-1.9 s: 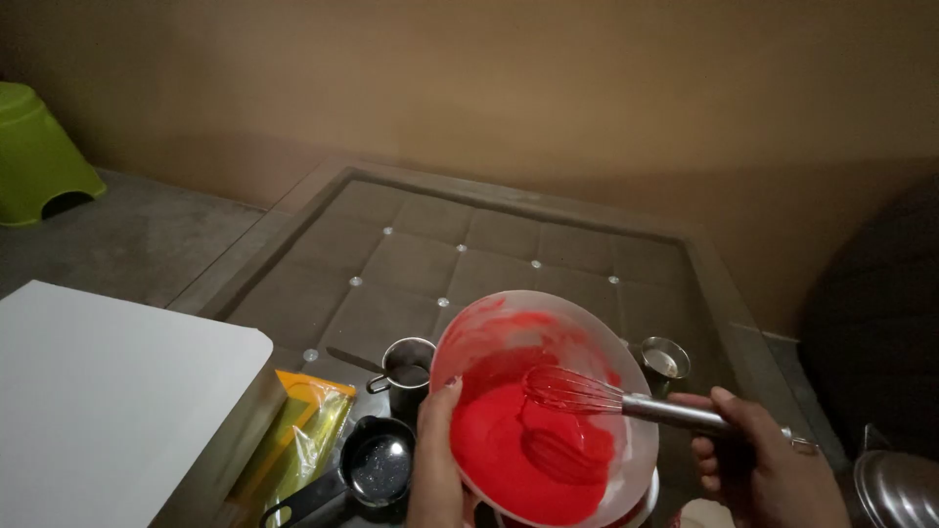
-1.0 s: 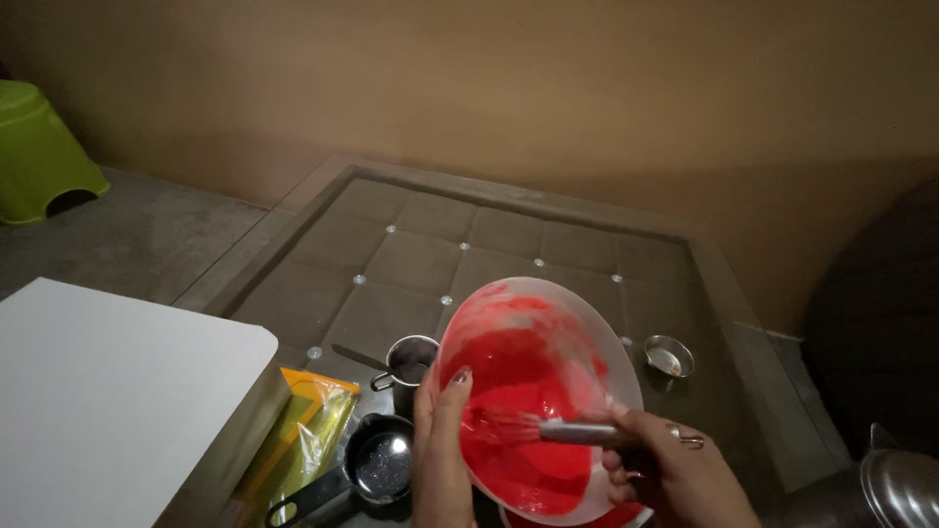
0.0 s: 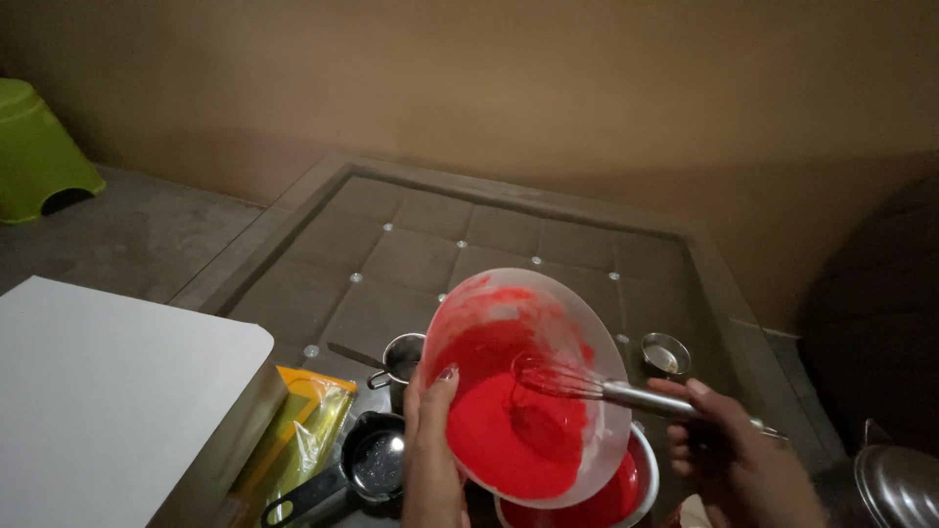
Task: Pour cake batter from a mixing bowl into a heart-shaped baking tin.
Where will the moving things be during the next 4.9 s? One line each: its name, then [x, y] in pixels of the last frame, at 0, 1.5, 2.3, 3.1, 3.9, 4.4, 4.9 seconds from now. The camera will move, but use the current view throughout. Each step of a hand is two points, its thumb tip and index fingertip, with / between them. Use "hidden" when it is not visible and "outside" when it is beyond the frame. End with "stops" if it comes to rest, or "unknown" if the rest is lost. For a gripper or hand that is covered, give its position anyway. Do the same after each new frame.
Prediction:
translucent plastic mixing bowl: [527, 387] [573, 354] [587, 340] [581, 333] [590, 316] [596, 314] [598, 309]
metal whisk: [631, 396] [647, 402] [664, 394] [658, 388] [660, 380] stops
left hand: [445, 366]/[435, 356] [472, 378]/[454, 337] [500, 396]/[463, 326] [492, 401]/[464, 326] [507, 399]/[467, 326] [514, 391]/[465, 317] [513, 392]/[463, 310]
right hand: [702, 384]/[669, 396] [687, 381]/[658, 391] [709, 365]/[684, 373] [691, 369]/[671, 364] [694, 368]/[677, 339] [700, 365]/[690, 347] [700, 362]/[686, 335]

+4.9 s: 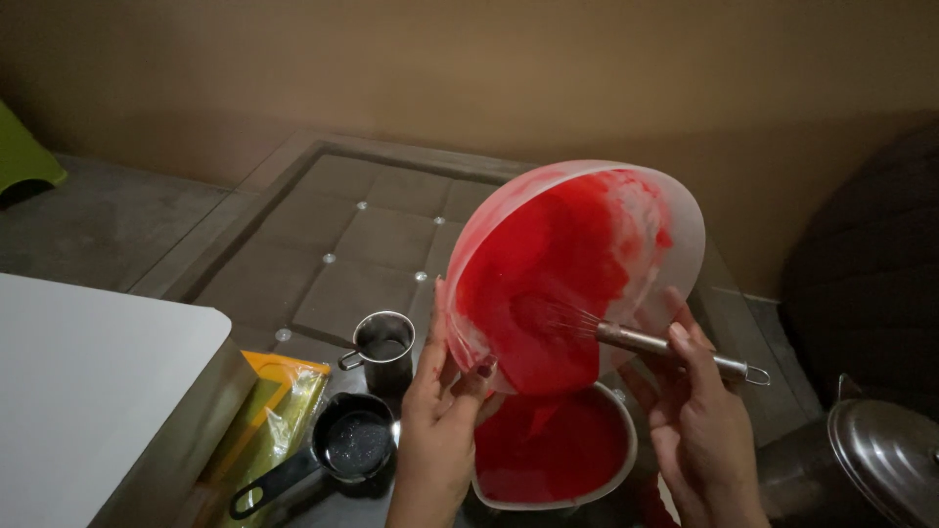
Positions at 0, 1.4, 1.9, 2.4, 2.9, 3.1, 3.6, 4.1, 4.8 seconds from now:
translucent plastic mixing bowl: [574, 276] [579, 277] [578, 277] [518, 289] [497, 281] [483, 273] [481, 269] [465, 277] [473, 281]
metal whisk: [646, 343] [645, 344] [645, 344] [622, 355] [631, 370] [637, 373] [620, 370] [631, 372] [627, 384]
left hand: [487, 364]/[434, 282] [489, 370]/[438, 288] [490, 370]/[436, 286] [460, 374]/[413, 309] [445, 377]/[392, 308] [439, 375]/[378, 306] [438, 376]/[370, 296] [431, 369]/[366, 311] [433, 373]/[371, 313]
right hand: [678, 326]/[665, 300] [685, 330]/[665, 299] [685, 322]/[667, 301] [656, 330]/[636, 323] [667, 333]/[638, 358] [676, 343]/[649, 360] [651, 341]/[626, 355] [673, 344]/[644, 357] [658, 355]/[635, 369]

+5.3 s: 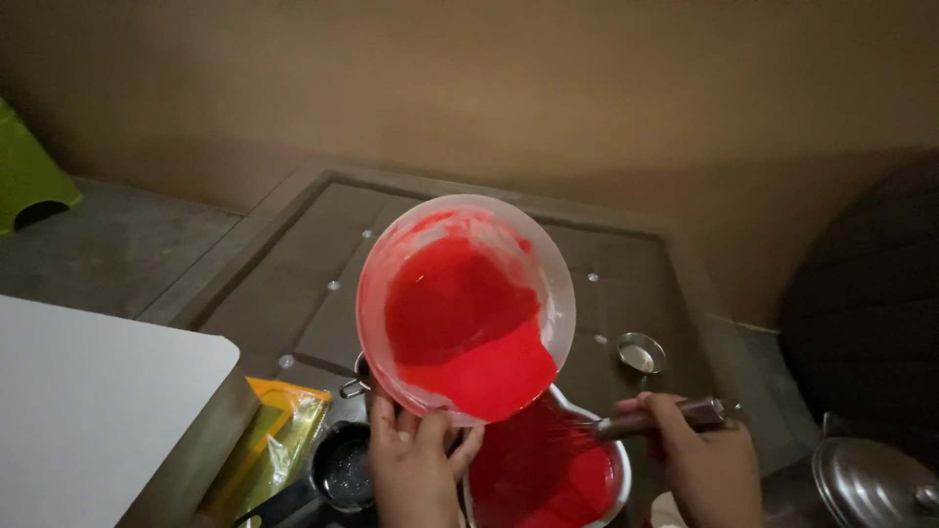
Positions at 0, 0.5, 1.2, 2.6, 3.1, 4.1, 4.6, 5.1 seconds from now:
translucent plastic mixing bowl: [465, 308] [550, 274] [595, 316] [585, 326] stops
metal whisk: [631, 425] [631, 430] [641, 429] [583, 443] [594, 439] [623, 423] [629, 416] [614, 434]
left hand: [445, 410]/[392, 362] [499, 335]/[474, 293] [541, 342]/[540, 312] [383, 424]/[413, 406] [402, 415]/[438, 404] [469, 422]/[495, 408] [485, 464]/[481, 455] [458, 490]/[459, 487]
right hand: [654, 395]/[628, 407] [653, 398]/[633, 402] [664, 396]/[640, 407] [599, 420]/[593, 433] [610, 415]/[601, 427] [637, 402]/[629, 415] [648, 401]/[641, 416] [630, 411]/[620, 424]

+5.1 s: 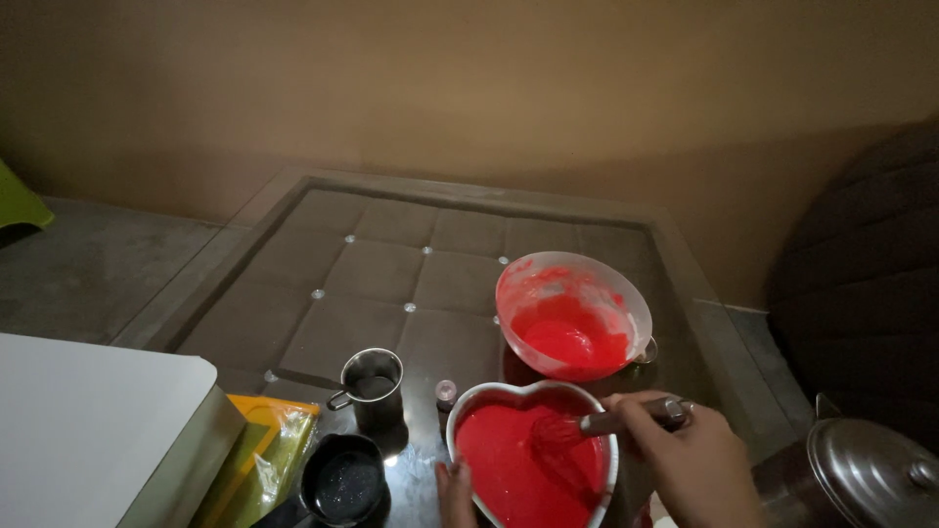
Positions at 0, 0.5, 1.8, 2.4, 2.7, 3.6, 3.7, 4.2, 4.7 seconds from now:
left hand: [455, 490]/[456, 486] [431, 433]/[461, 413] [415, 432]/[438, 422] [410, 435]/[423, 438] [404, 436]/[436, 438] [401, 426]/[444, 418] [400, 423]/[442, 420] [397, 414]/[443, 422] [411, 420]/[425, 421]
right hand: [622, 399]/[612, 412] [627, 405]/[620, 417] [632, 407]/[621, 430] [681, 396]/[647, 404] [677, 402]/[635, 412] [668, 405]/[626, 410] stops

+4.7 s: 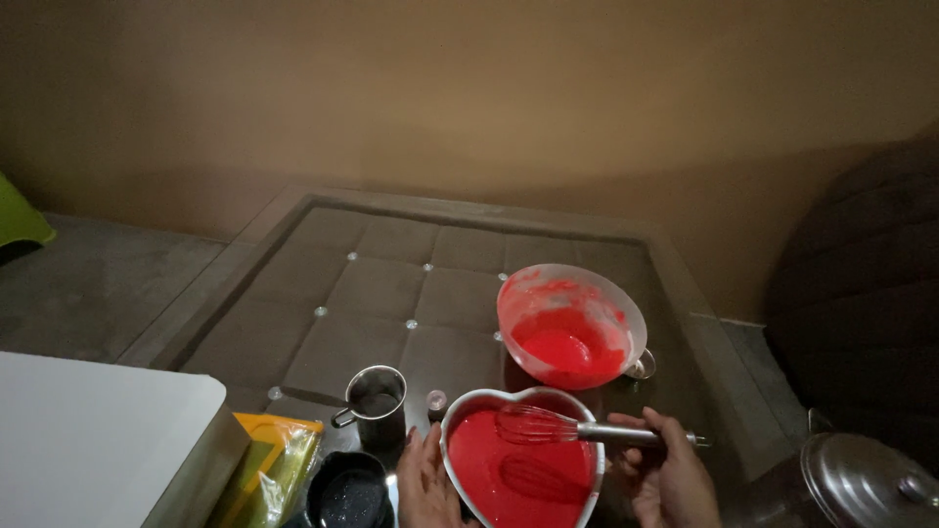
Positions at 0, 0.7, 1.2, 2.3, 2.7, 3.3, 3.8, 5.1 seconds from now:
metal whisk: [597, 431] [653, 405] [640, 421] [565, 436] [576, 449] [551, 450] [588, 466] [589, 441]
left hand: [405, 434]/[420, 435] [372, 415]/[447, 370] [360, 409]/[442, 364] [397, 448]/[422, 433] [393, 455]/[417, 433] [393, 450]/[422, 432] [388, 453]/[410, 434] [395, 463]/[427, 439]
right hand: [656, 413]/[617, 420] [718, 390]/[674, 403] [698, 389]/[662, 411] [629, 446]/[592, 438] [642, 462]/[609, 454] [587, 421]/[562, 440] [627, 423]/[604, 454] [673, 439]/[621, 446]

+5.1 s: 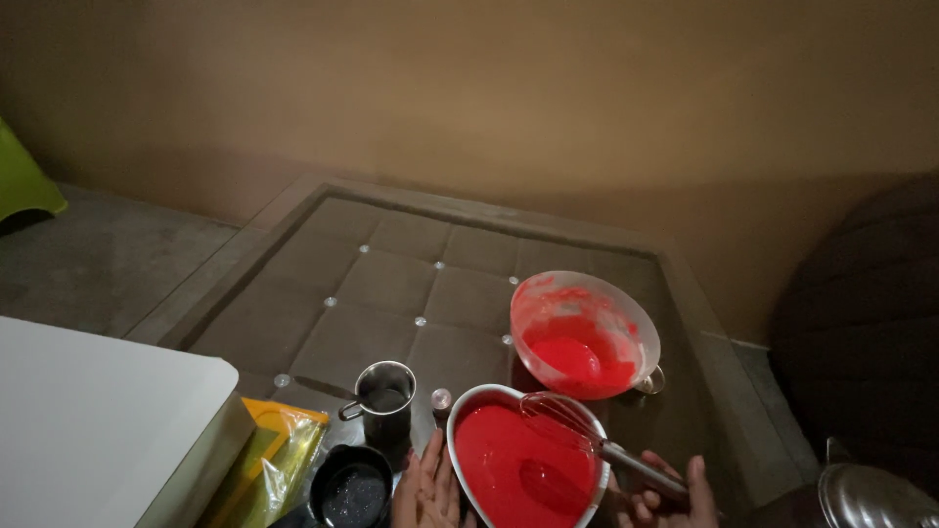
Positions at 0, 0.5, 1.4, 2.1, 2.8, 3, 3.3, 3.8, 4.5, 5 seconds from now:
metal whisk: [610, 452] [607, 448] [583, 455] [599, 447] [623, 468] [624, 467] [630, 466] [589, 448] [607, 439] [606, 438]
left hand: [408, 458]/[441, 437] [392, 456]/[426, 442] [405, 450]/[429, 432] [406, 453]/[432, 433] [406, 452]/[432, 435] [409, 453]/[434, 434] [412, 445]/[430, 439] [414, 438]/[430, 437] [399, 450]/[436, 432] [401, 450]/[439, 428]
right hand: [701, 457]/[644, 461] [698, 451]/[643, 457] [628, 431]/[600, 445] [638, 429]/[616, 446] [657, 430]/[634, 457] [656, 430]/[637, 454] [671, 429]/[650, 457] [667, 434]/[621, 448] [694, 447]/[642, 446] [696, 446]/[644, 445]

